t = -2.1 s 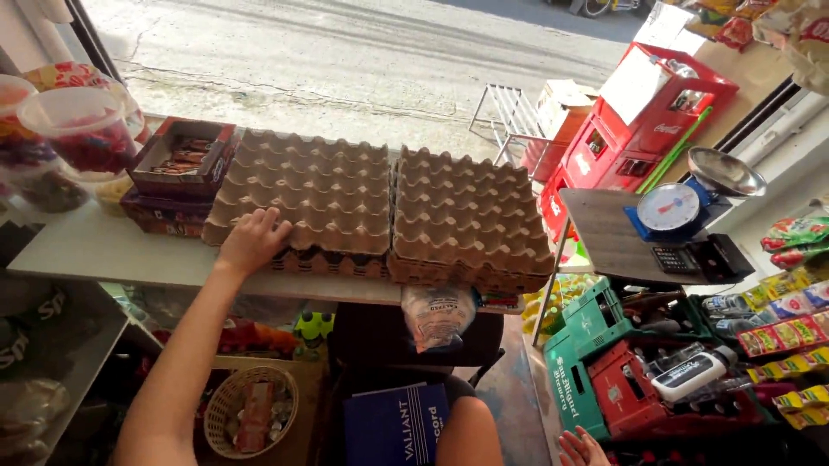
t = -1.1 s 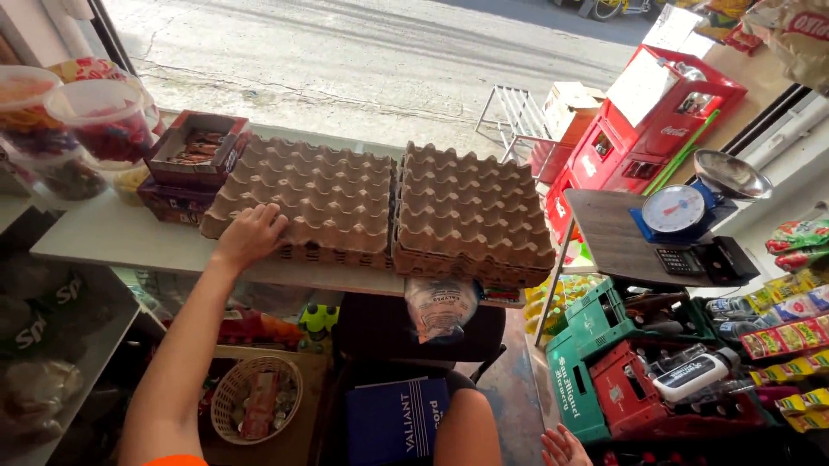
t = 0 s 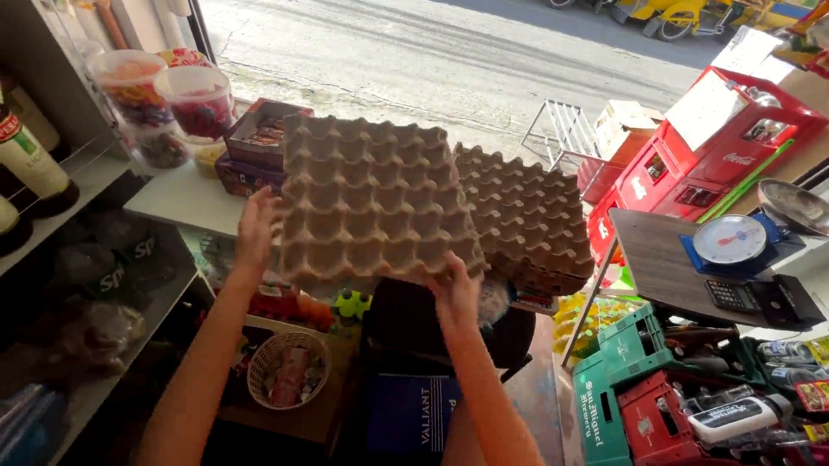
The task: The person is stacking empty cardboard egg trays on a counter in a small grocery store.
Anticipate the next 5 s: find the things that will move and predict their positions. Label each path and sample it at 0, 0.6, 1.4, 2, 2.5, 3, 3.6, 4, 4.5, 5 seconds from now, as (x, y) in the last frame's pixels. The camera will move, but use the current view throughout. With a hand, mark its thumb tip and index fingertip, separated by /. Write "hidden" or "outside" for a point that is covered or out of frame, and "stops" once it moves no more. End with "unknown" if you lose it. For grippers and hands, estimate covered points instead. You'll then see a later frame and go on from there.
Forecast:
brown cardboard egg tray: (376, 197) (368, 170) (371, 174) (378, 180) stops
left hand: (276, 208)/(272, 188) (294, 180)/(283, 172) (300, 195)/(292, 195) (341, 193)/(328, 186) (404, 159)/(391, 143) (419, 166)/(411, 155) (378, 201)/(356, 182) (371, 213)/(354, 195) (385, 215)/(362, 197) (316, 240)/(299, 223)
right hand: (448, 251)/(470, 246) (409, 213)/(436, 214) (396, 253)/(406, 228) (390, 260)/(395, 224) (478, 223)/(491, 202) (479, 250)/(506, 236) (482, 255)/(507, 240) (479, 255)/(506, 238) (551, 269)/(567, 242) (505, 249)/(519, 230)

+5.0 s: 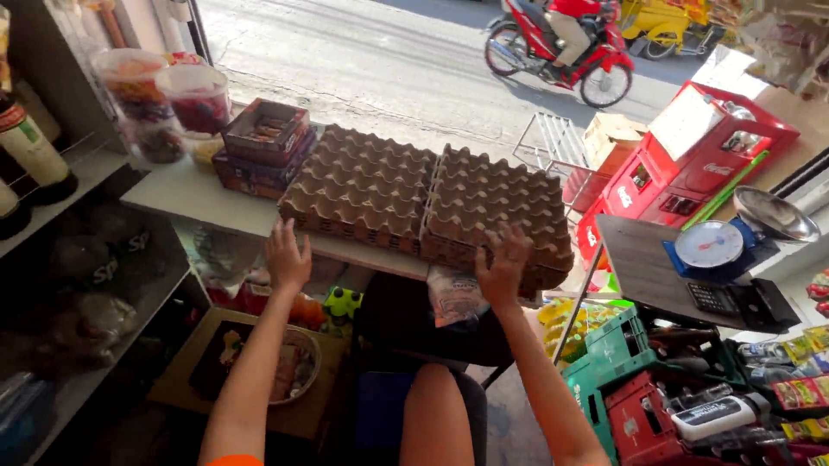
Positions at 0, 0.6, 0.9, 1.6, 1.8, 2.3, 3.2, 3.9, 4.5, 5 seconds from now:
left hand: (306, 232)/(289, 216) (358, 256)/(353, 224) (360, 259)/(355, 230) (363, 262)/(365, 234) (365, 262)/(367, 236) (364, 266)/(365, 239) (364, 270)/(364, 240) (380, 218)/(370, 198) (378, 219)/(368, 204) (367, 226)/(367, 204)
right hand: (485, 242)/(498, 224) (387, 233)/(392, 232) (387, 232)/(390, 216) (385, 232)/(384, 211) (387, 229)/(384, 207) (381, 240)/(382, 222) (382, 240)/(381, 218) (448, 216)/(454, 196) (489, 231)/(495, 217) (491, 233)/(495, 218)

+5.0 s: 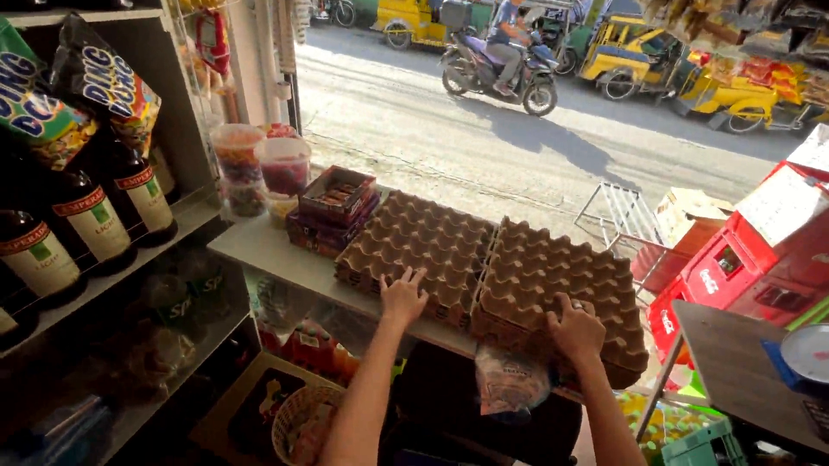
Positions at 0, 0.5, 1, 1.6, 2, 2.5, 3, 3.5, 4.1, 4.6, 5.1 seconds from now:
left hand: (422, 295)/(425, 272) (429, 256)/(417, 249) (419, 239)/(401, 238) (439, 254)/(425, 231) (493, 325)/(487, 282) (485, 318)/(486, 284) (487, 316)/(490, 284) (488, 312)/(483, 277) (494, 319)/(488, 288) (498, 313)/(485, 280) (491, 310)/(485, 288)
right hand: (550, 316)/(555, 300) (550, 316)/(553, 299) (551, 315)/(555, 296) (548, 316)/(553, 296) (550, 318)/(556, 298) (526, 334)/(545, 304) (527, 332)/(553, 320) (528, 332)/(555, 319) (533, 339)/(559, 325) (540, 336)/(558, 309) (558, 319)/(575, 292)

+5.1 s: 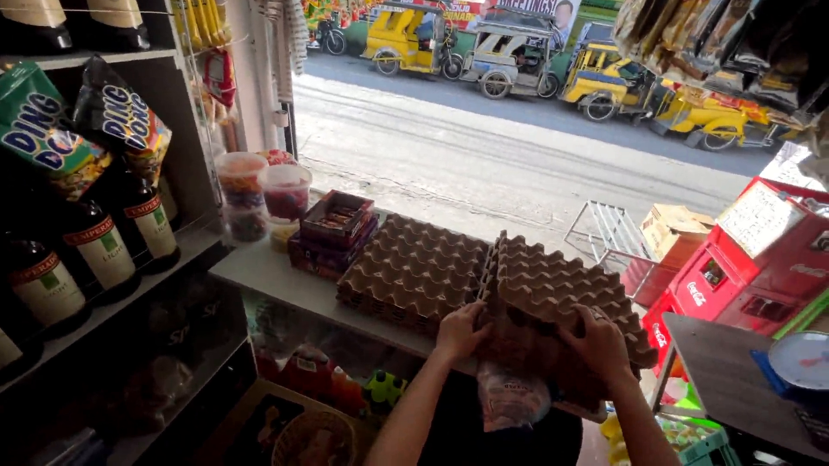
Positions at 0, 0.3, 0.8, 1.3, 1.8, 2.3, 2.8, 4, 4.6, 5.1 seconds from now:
right hand: (558, 331)/(574, 305) (551, 340)/(567, 316) (540, 347)/(565, 328) stops

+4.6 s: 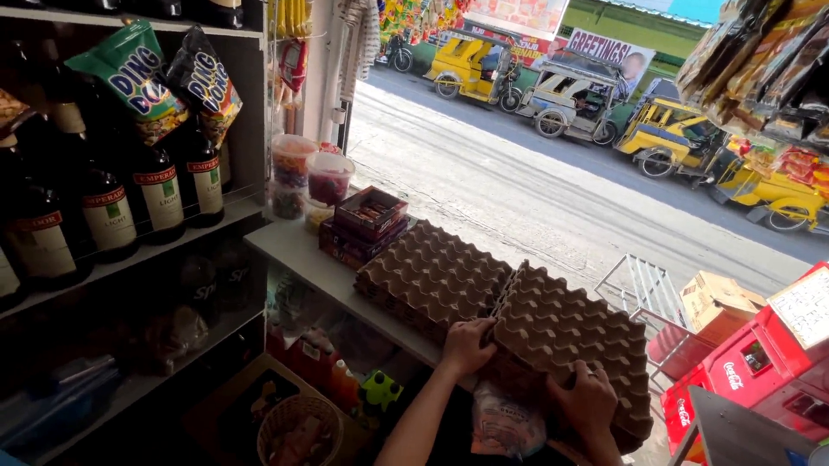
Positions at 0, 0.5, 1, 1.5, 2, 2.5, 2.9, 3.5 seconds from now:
brown cardboard egg tray: (573, 337) (572, 334) (570, 325) (617, 308) (581, 278) (531, 288) (482, 306) (395, 320)
left hand: (496, 341)/(498, 316) (496, 342)/(496, 317) (493, 344)/(495, 319) (493, 345)/(493, 321) (470, 298)/(475, 289) (377, 263)/(400, 242) (394, 303)/(378, 264) (289, 319)/(290, 275)
right hand: (545, 375)/(574, 361) (543, 372)/(574, 361) (564, 357)/(582, 354) (605, 317)/(625, 314) (611, 342)/(616, 335) (554, 362)/(561, 351) (528, 376)/(521, 363) (480, 397)/(483, 369)

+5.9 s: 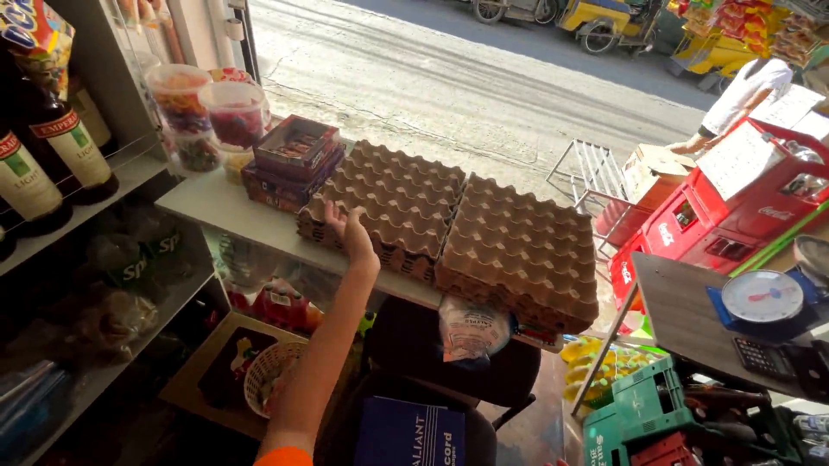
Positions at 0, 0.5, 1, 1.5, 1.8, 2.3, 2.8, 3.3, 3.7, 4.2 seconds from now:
left hand: (359, 207)/(329, 205) (434, 225)/(427, 204) (428, 231)/(431, 215) (460, 222)/(446, 205) (460, 222)/(450, 200) (442, 204)/(432, 184) (390, 187)/(374, 173) (450, 204)/(431, 190) (392, 187)/(374, 172) (373, 196)/(352, 177)

